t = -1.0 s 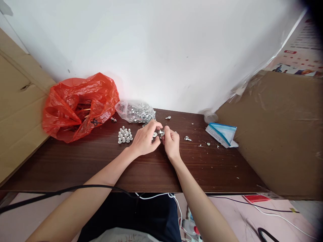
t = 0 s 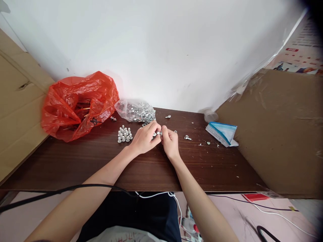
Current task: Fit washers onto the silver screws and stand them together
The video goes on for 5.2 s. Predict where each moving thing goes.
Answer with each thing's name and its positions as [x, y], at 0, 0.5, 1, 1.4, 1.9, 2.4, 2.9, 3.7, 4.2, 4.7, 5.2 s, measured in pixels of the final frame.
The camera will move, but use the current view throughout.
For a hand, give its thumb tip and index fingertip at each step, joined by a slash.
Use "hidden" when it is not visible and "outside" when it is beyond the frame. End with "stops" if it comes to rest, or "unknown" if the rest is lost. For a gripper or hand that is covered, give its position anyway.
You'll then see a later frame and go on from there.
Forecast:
silver screw: [159, 133] [160, 133] [161, 133] [162, 133] [162, 132] [160, 133] hidden hidden [154, 130] hidden hidden
left hand: [158, 134]/[158, 134] [159, 132]/[157, 135] [160, 132]/[160, 129] [160, 130]/[160, 132] [160, 130]/[158, 132] [158, 133]/[159, 132] [158, 129]/[156, 134] [154, 124]/[150, 134] stops
right hand: [164, 125]/[164, 139] [163, 126]/[164, 140] [164, 125]/[165, 139] [165, 124]/[165, 139] [164, 125]/[164, 139] [164, 125]/[164, 138] [162, 126]/[162, 140] [156, 130]/[154, 133] [154, 132]/[154, 129] stops

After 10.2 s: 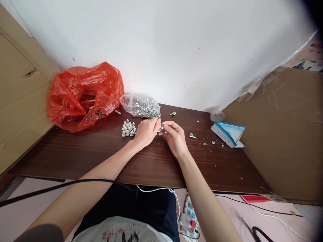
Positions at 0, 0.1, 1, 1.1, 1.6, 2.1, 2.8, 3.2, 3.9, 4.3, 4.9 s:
left hand: [159, 120]/[157, 128] [159, 121]/[158, 128] [159, 120]/[157, 128] [159, 120]/[156, 128] [158, 120]/[156, 127] [159, 119]/[155, 127] [159, 124]/[163, 123] [160, 124]/[162, 122] [161, 120]/[157, 129] [162, 119]/[156, 128] [162, 121]/[159, 126]

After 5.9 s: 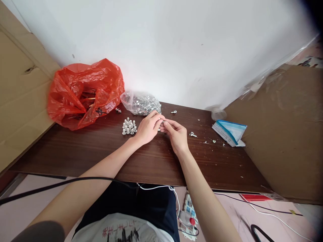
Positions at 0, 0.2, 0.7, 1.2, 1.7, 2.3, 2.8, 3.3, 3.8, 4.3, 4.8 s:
silver screw: [163, 121] [162, 120] [162, 120] [161, 121] [157, 115] [160, 119] [144, 108] hidden hidden hidden hidden
small silver lock washer: [165, 121] [165, 121] [165, 121] [164, 122] [164, 126] [164, 123] [175, 124] hidden hidden hidden hidden
left hand: [162, 120]/[165, 122] [162, 122]/[166, 121] [160, 123]/[164, 121] [160, 123]/[164, 121] [156, 118]/[158, 115] [159, 120]/[161, 119] [143, 109]/[147, 106] [144, 119]/[146, 119] [141, 122]/[144, 123] stops
right hand: [164, 122]/[164, 120] [165, 121]/[164, 121] [165, 121]/[166, 119] [165, 123]/[166, 120] [161, 126]/[163, 125] [164, 123]/[163, 123] [176, 123]/[174, 123] [182, 127]/[182, 126] [180, 130]/[179, 128] [180, 130]/[179, 128] [176, 129]/[175, 130]

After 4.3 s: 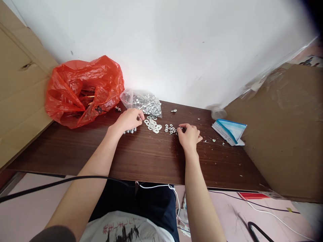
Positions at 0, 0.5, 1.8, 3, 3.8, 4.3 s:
left hand: [140, 122]/[143, 121] [142, 121]/[143, 121] [143, 120]/[143, 121] [139, 131]/[142, 121] [134, 120]/[136, 122] [133, 123]/[135, 120]
right hand: [180, 128]/[179, 127] [176, 128]/[175, 129] [180, 127]/[177, 128] [156, 127]/[154, 127] [156, 130]/[155, 128] [157, 136]/[153, 136]

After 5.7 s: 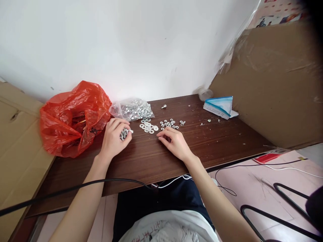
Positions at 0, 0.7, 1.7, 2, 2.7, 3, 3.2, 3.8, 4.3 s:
silver screw: [131, 131] [154, 136] [154, 136] [154, 138] stops
left hand: [130, 133]/[130, 132] [155, 138]/[153, 140] [154, 140]/[156, 135] [155, 140]/[155, 139] [155, 140]/[156, 139] [156, 141]/[158, 140] [157, 141]/[157, 140] [157, 140]/[158, 140] [156, 140]/[155, 142]
right hand: [161, 137]/[157, 138] [159, 136]/[157, 137] [157, 140]/[158, 142] [158, 137]/[158, 144] [173, 130]/[169, 127] [171, 133]/[164, 129] [167, 135]/[159, 135] [168, 134]/[160, 135] [159, 137]/[152, 138]

